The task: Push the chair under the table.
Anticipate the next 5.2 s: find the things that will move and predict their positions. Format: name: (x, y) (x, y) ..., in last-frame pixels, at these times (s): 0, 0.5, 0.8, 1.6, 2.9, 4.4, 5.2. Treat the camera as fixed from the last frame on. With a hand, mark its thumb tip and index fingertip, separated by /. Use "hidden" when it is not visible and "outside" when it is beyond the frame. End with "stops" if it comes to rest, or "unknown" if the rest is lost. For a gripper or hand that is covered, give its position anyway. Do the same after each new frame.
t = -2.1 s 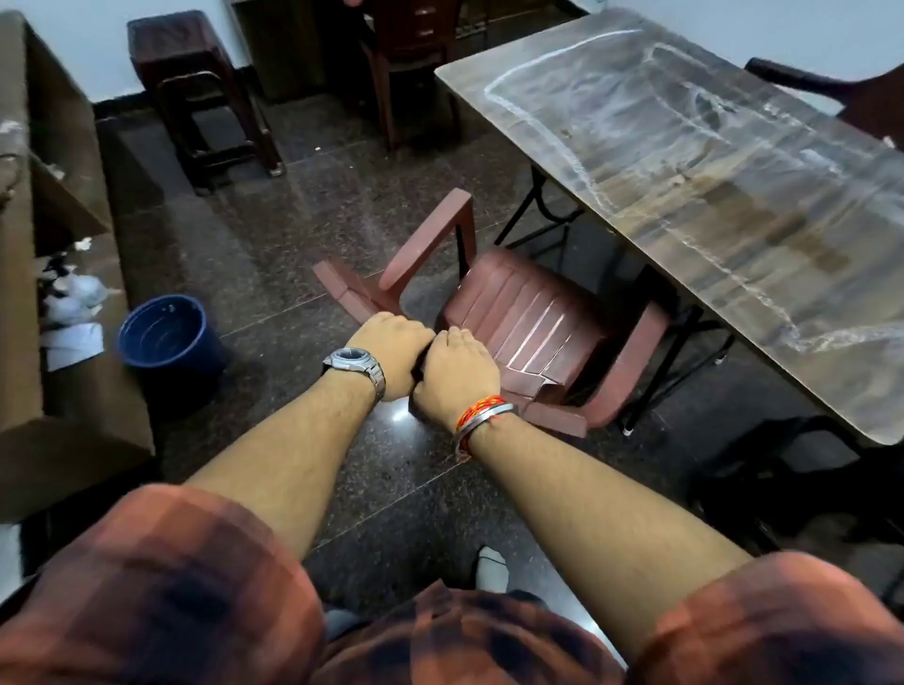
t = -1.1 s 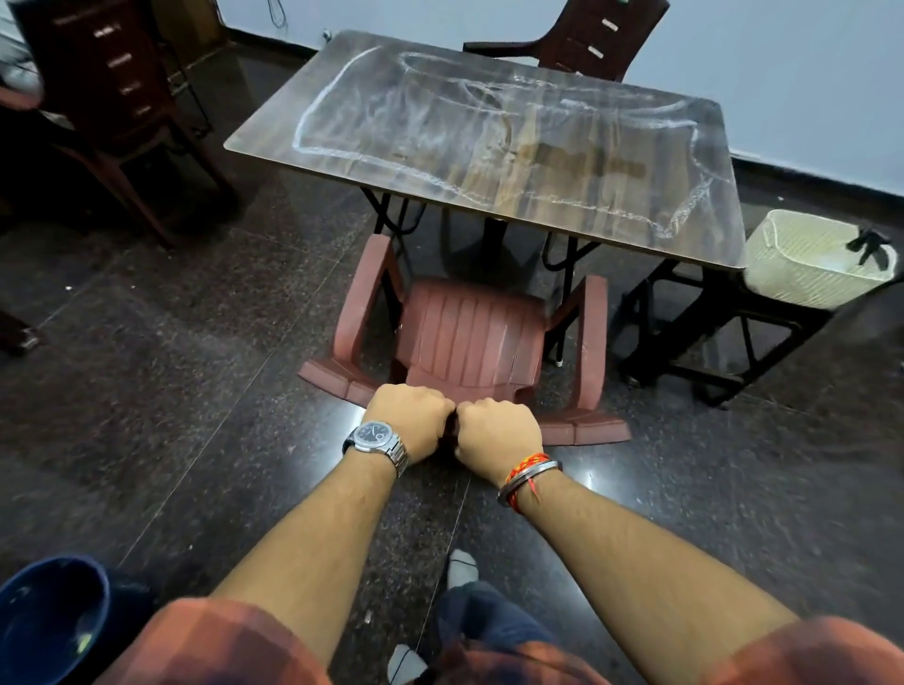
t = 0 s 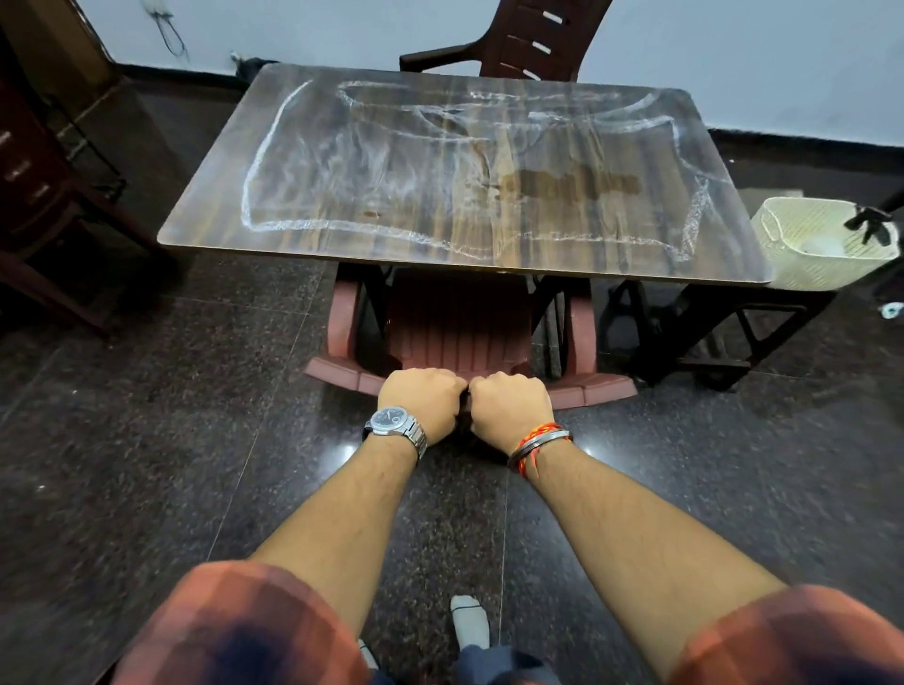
left hand: (452, 400)/(456, 396) (451, 413)/(450, 406) (434, 414)/(431, 372) (71, 212)/(54, 179) (176, 38)/(190, 0) outside outside
right hand: (477, 401)/(480, 392) (467, 410)/(471, 388) (436, 421)/(429, 379) (108, 216)/(131, 176) (197, 37)/(225, 21) outside outside

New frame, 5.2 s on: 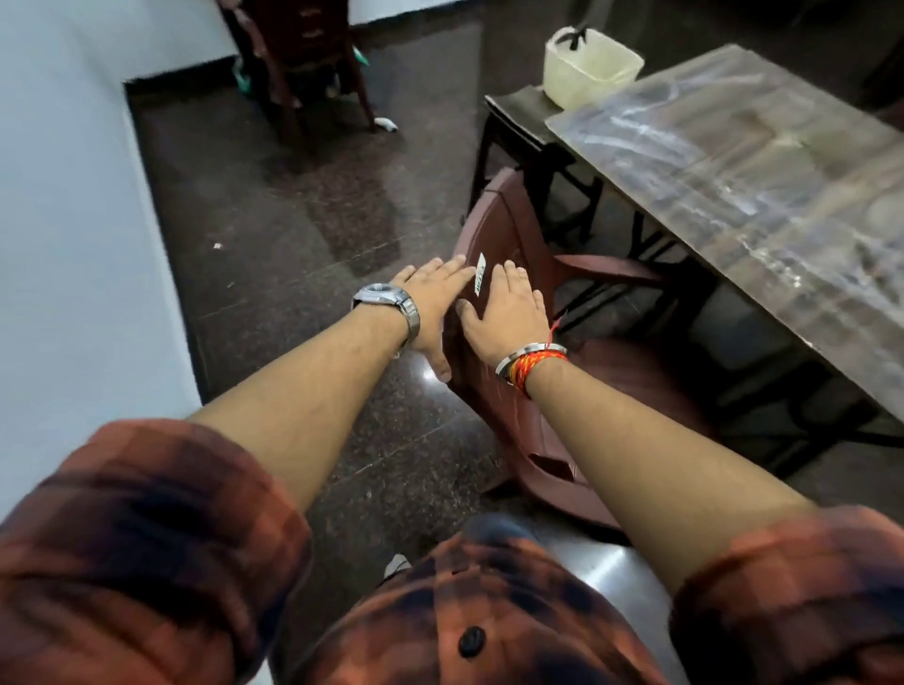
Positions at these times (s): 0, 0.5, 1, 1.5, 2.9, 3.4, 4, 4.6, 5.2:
maroon plastic armchair with sticker: (572, 370) (566, 356) (561, 376) (544, 362) (611, 417) (629, 392) (644, 377) (663, 357) (669, 356)
left hand: (449, 382)/(472, 262) (431, 303)/(491, 236) (469, 261)/(490, 259) (449, 281)/(468, 276) (519, 421)/(530, 412) (549, 400)/(559, 386) (575, 391)/(584, 379) (603, 364)/(612, 354) (615, 370)/(625, 361)
right hand: (463, 301)/(500, 263) (445, 266)/(494, 252) (462, 276)/(477, 280) (443, 311)/(457, 310) (562, 509)/(567, 491) (604, 456)/(600, 456) (632, 441)/(632, 443) (655, 426)/(659, 410) (650, 417)/(674, 407)

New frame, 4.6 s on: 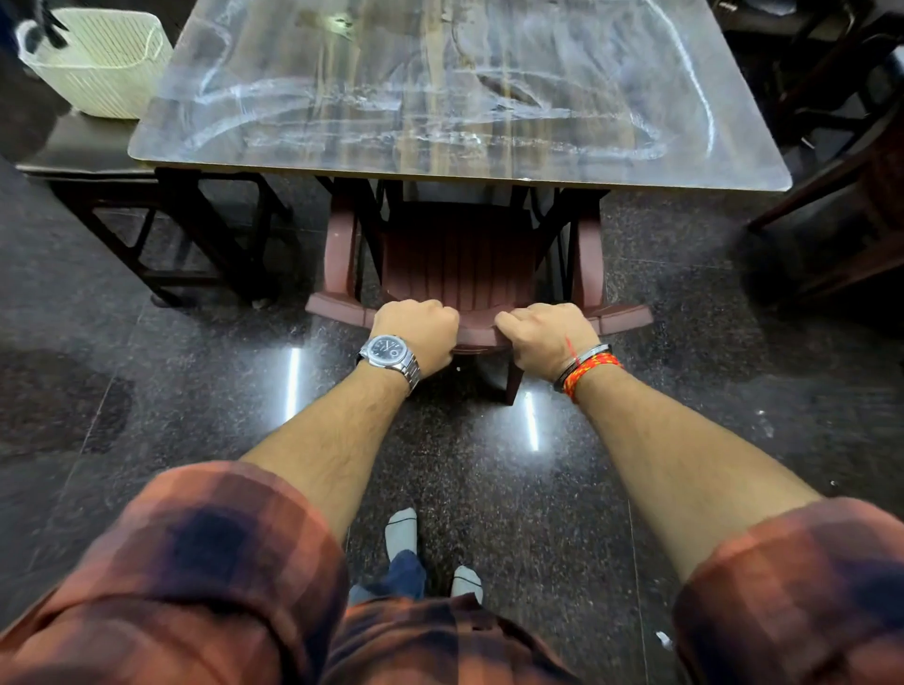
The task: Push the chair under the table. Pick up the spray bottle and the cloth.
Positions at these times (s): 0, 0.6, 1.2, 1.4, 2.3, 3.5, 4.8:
maroon plastic armchair with sticker: (463, 280) (466, 276) (442, 287) (442, 287) (442, 287) hidden hidden
left hand: (443, 340)/(438, 324) (456, 336)/(453, 319) (392, 288)/(383, 257) (303, 240)/(289, 204) (85, 92)/(29, 42) outside (59, 32)/(70, 22)
right hand: (521, 345)/(515, 334) (512, 341)/(517, 318) (441, 275)/(467, 239) (371, 210)/(395, 162) (129, 65)/(140, 8) (35, 32)/(50, 4) (96, 74)/(114, 79)

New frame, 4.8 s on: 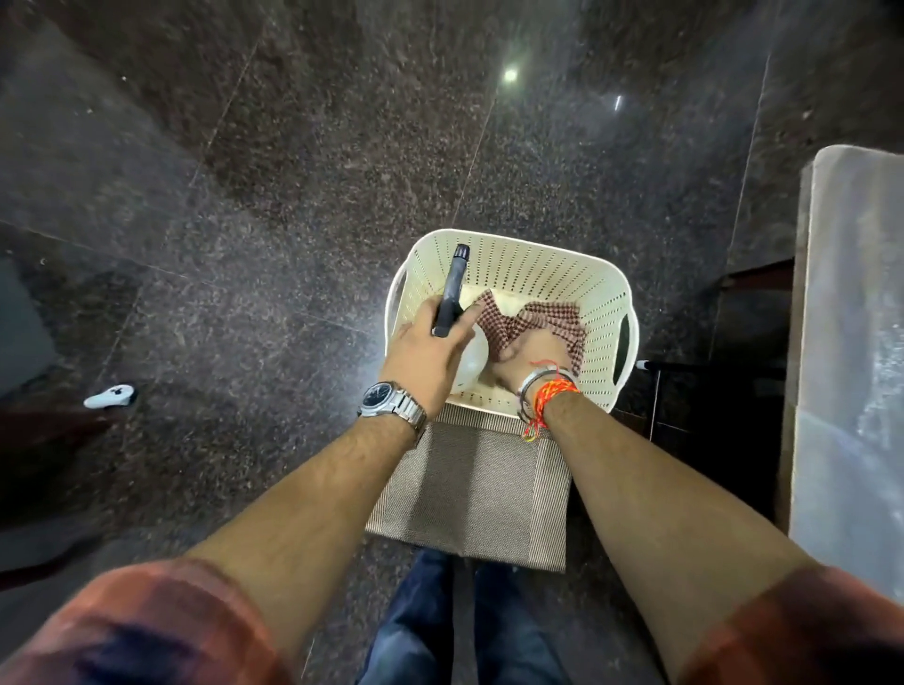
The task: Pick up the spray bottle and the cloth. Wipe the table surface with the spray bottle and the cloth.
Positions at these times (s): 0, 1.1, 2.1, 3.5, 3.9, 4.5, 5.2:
white spray bottle with black nozzle: (460, 336) outside outside (893, 498) outside outside outside
red and white checkered cloth: (537, 332) outside outside hidden outside outside outside
left hand: (468, 335)/(480, 301) outside outside outside outside outside outside
right hand: (482, 369)/(506, 373) outside outside unknown

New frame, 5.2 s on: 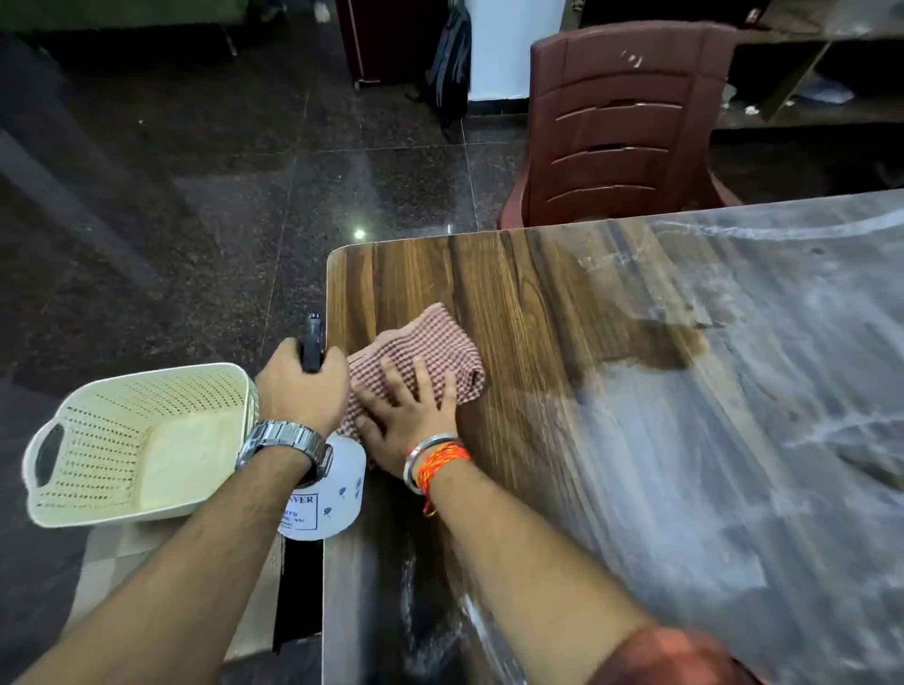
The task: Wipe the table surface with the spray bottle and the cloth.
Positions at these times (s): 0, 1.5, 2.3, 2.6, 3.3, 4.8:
white spray bottle with black nozzle: (319, 455) outside outside outside (250, 672) outside
red and white checkered cloth: (417, 370) outside outside (403, 684) (425, 446) outside
left hand: (325, 349)/(321, 370) outside outside outside (301, 515)/(296, 543) outside
right hand: (364, 418)/(360, 381) outside outside outside/(329, 640) (376, 468)/(384, 425) outside

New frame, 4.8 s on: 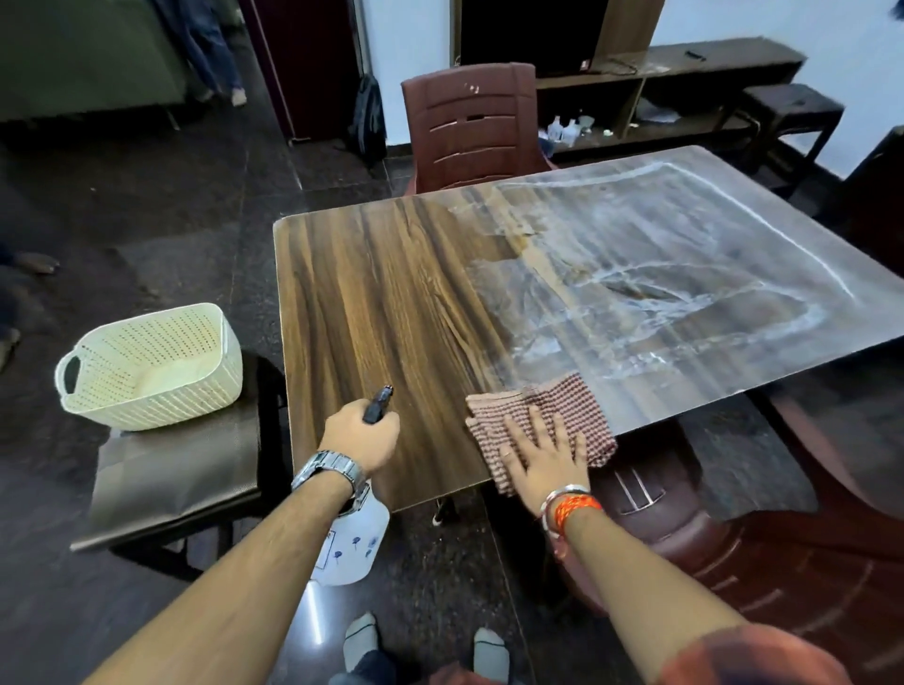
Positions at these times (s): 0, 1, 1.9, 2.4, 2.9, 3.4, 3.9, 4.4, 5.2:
white spray bottle with black nozzle: (352, 508) (511, 578) outside (889, 428) outside outside (873, 376) (869, 356) outside
red and white checkered cloth: (541, 428) (645, 508) outside outside outside (877, 318) (829, 325) (773, 298) (839, 267)
left hand: (388, 413)/(385, 430) (557, 472)/(546, 495) outside (888, 347)/(894, 370) outside (868, 315)/(876, 329) (815, 312)/(832, 323) (796, 313)/(821, 319) outside
right hand: (508, 445)/(511, 412) (670, 479)/(648, 477) outside outside outside (888, 336)/(851, 319) (846, 360)/(807, 351) (789, 330)/(758, 325) (856, 290)/(817, 290)

